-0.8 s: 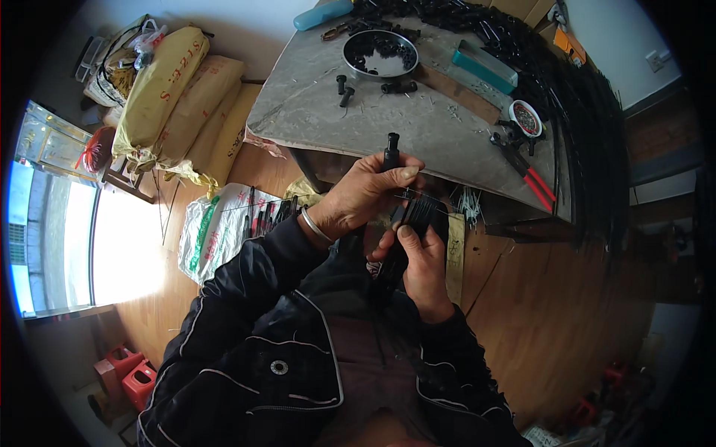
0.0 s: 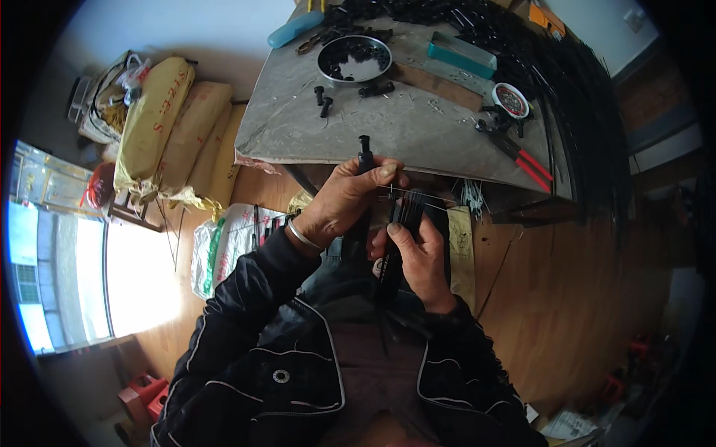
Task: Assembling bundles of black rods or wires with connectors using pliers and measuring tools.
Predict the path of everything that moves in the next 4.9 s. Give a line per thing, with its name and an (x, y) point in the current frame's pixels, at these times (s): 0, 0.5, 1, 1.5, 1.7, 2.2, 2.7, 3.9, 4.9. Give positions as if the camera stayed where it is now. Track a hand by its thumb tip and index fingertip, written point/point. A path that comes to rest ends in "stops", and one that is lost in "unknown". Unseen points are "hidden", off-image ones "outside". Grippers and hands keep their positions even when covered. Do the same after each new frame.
black plastic tubular connector: (366, 156) (374, 183) (367, 183) (367, 188) (365, 185) (368, 192) (370, 184) (414, 153) (417, 156)
left hand: (390, 164)/(401, 163) (395, 202)/(396, 187) (388, 199)/(391, 187) (384, 198)/(392, 190) (378, 202)/(388, 188) (388, 210)/(400, 193) (388, 197)/(397, 179) (415, 153)/(429, 153) (421, 158)/(425, 153)
right hand: (395, 224)/(392, 216) (397, 222)/(394, 215) (388, 223)/(379, 228) (388, 226)/(378, 233) (381, 228)/(382, 228) (392, 217)/(396, 198) (395, 215)/(394, 204) (399, 214)/(398, 209) (403, 214)/(402, 208)

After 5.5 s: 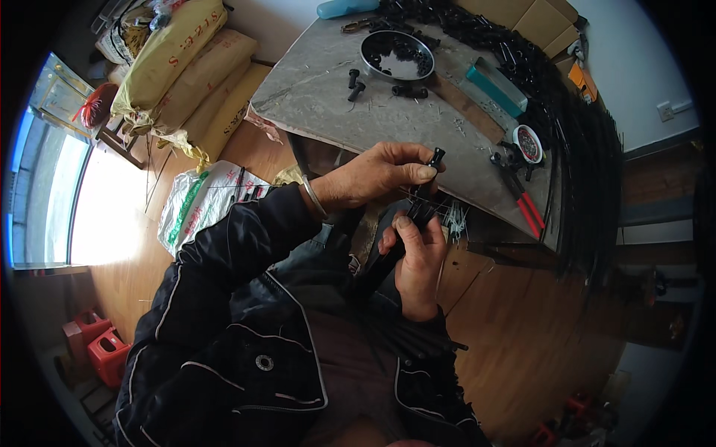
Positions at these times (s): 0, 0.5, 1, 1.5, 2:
black plastic tubular connector: (432, 169) (428, 170) (421, 171) (425, 185) (438, 179)
left hand: (430, 173)/(439, 169) (425, 168)/(438, 172) (406, 212)/(415, 189) (407, 222)/(422, 200) (411, 203)/(424, 175)

